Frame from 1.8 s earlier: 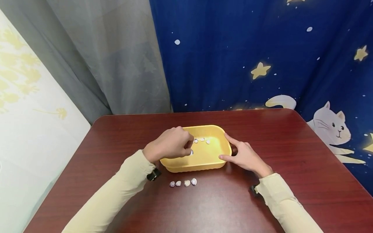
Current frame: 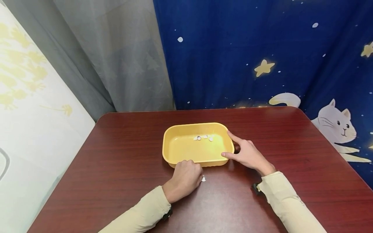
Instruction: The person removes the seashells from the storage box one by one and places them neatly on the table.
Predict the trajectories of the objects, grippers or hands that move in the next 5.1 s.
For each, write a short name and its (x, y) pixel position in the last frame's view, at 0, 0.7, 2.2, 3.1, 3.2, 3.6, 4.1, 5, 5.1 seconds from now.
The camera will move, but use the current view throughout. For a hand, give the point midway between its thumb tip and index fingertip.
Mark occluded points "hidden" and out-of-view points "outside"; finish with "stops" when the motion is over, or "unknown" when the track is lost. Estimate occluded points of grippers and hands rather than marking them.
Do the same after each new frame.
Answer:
purple and white seashell: (199, 138) (199, 138) (199, 138) (199, 140) (199, 140) (199, 140) (197, 135) (174, 155) (172, 160)
left hand: (194, 178) (200, 161) (195, 134) (196, 134) (196, 136) (194, 135) (193, 134) (169, 155) (167, 160)

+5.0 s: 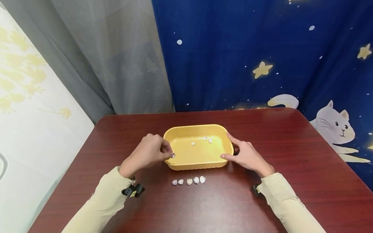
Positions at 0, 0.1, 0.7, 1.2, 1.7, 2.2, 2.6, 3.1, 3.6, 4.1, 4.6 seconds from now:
purple and white seashell: (173, 156) (172, 162) (172, 190) (173, 191) stops
left hand: (168, 157) (167, 161) (163, 189) (166, 191) (165, 191) (169, 192) (167, 188) (170, 160) (186, 135) (190, 133) (190, 137)

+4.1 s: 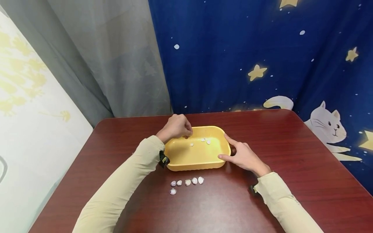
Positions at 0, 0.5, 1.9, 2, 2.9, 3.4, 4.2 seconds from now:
left hand: (188, 134) (188, 139) (189, 145) (189, 145) (185, 143) (183, 144) (179, 156)

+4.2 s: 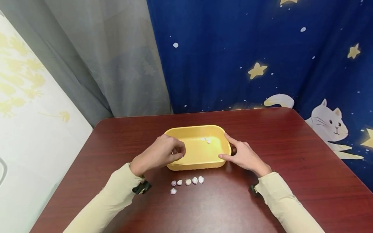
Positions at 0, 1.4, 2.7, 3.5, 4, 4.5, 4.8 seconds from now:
left hand: (178, 156) (174, 189) (176, 186) (185, 168) (190, 148) (198, 136) (202, 137)

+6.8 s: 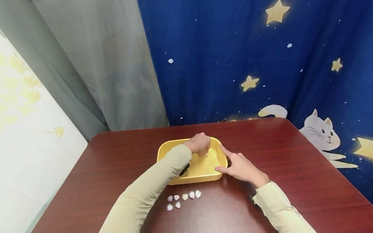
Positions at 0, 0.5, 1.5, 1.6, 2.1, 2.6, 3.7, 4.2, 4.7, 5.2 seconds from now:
cream white seashell: (206, 155) (203, 152) (192, 165) (189, 169) (185, 191) (186, 207) stops
left hand: (202, 155) (200, 153) (188, 165) (186, 169) (179, 190) (180, 205) (182, 201) (183, 179) (191, 157) (196, 151)

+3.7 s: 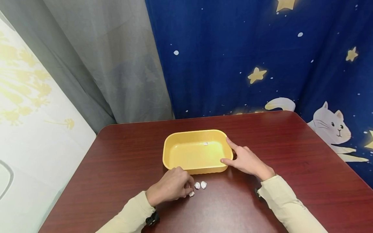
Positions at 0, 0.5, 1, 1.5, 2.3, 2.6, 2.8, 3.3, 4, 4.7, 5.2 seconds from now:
white seashell with dark mark: (206, 143) (206, 143) (206, 143) (206, 143) hidden hidden hidden (206, 146) hidden hidden (199, 149)
left hand: (188, 191) (189, 170) (196, 149) (201, 143) (203, 144) (204, 143) (205, 142) (201, 146) (202, 142) (198, 142) (195, 149)

